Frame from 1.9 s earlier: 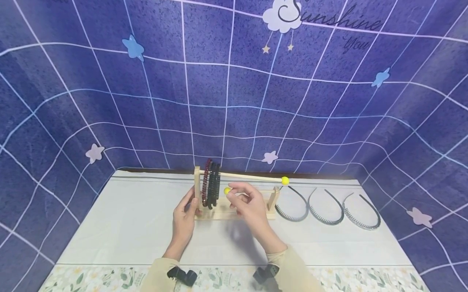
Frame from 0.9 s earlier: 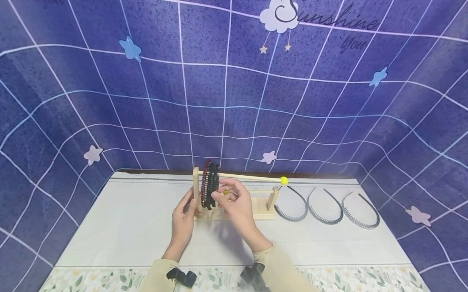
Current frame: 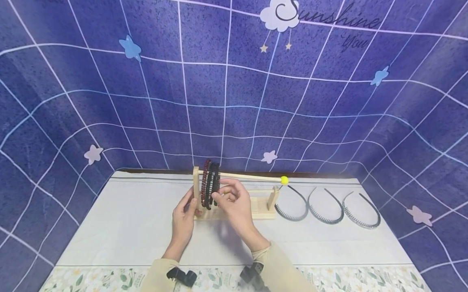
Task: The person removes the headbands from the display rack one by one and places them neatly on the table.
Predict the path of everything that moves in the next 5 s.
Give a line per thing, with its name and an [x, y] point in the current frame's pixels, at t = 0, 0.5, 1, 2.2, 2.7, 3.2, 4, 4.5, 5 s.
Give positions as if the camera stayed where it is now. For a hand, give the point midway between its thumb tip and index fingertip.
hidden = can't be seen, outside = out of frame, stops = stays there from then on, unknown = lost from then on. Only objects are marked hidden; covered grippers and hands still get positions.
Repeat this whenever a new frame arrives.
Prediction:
black toothed headband: [217, 182] [220, 182] [222, 180] [229, 173] [241, 171] [252, 170] [269, 170] [281, 171] [289, 172]
right hand: [211, 188] [213, 186] [216, 183] [226, 178] [238, 177] [249, 176] [267, 176] [280, 177] [288, 178]

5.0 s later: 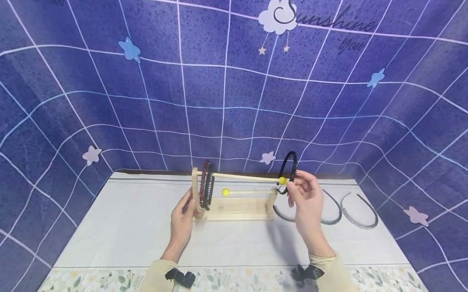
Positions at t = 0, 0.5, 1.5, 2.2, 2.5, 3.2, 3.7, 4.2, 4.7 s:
black toothed headband: [287, 173] [293, 175] [305, 179] [309, 186] [311, 189] [312, 197] [311, 201] [305, 213] [299, 226]
right hand: [286, 178] [290, 180] [299, 189] [307, 198] [310, 201] [313, 209] [314, 217] [312, 232] [308, 246]

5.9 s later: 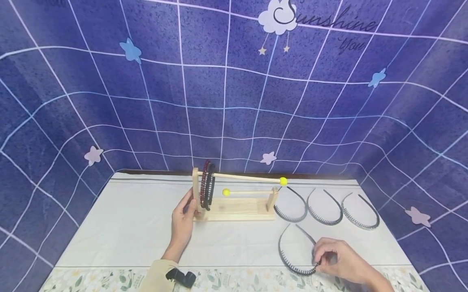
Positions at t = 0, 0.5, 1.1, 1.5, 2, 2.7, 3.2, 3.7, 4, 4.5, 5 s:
right hand: [311, 266] [310, 265] [309, 258] [306, 244] [293, 226] [268, 216] [247, 208] [231, 200] [222, 197] [210, 193] [202, 189]

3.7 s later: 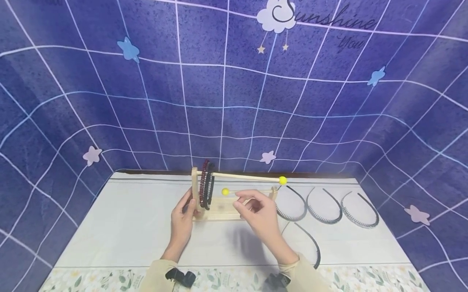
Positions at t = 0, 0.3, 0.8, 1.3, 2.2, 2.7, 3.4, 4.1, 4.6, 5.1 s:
thick black toothed headband: [210, 186] [210, 186] [210, 186] [209, 186] [212, 186] [213, 183] [219, 174] [233, 166] [248, 166] [262, 167]
right hand: [230, 199] [221, 197] [210, 193] [201, 189] [201, 190] [204, 187] [213, 179] [227, 173] [243, 173] [258, 173]

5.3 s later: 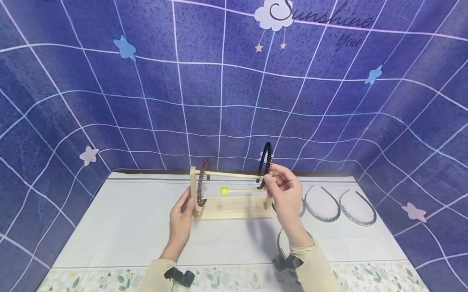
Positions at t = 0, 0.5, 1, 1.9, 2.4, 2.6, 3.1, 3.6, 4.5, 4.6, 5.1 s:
thick black toothed headband: [265, 165] [277, 166] [290, 169] [302, 180] [314, 185] [317, 188] [334, 195] [343, 205] [344, 227] [343, 230] [341, 241]
right hand: [261, 172] [274, 171] [287, 176] [300, 189] [311, 195] [315, 199] [333, 208] [344, 220] [352, 250] [353, 252] [353, 262]

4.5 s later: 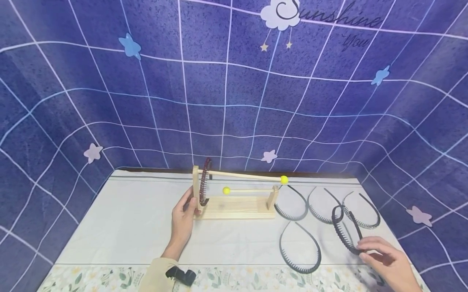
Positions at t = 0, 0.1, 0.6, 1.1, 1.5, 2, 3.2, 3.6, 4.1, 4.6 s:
thick black toothed headband: [347, 230] [347, 232] [344, 243] [345, 247] [344, 249] stops
right hand: [355, 253] [356, 255] [357, 265] [357, 265] [357, 268] [354, 269] [357, 263] [346, 248] [324, 236] [298, 228]

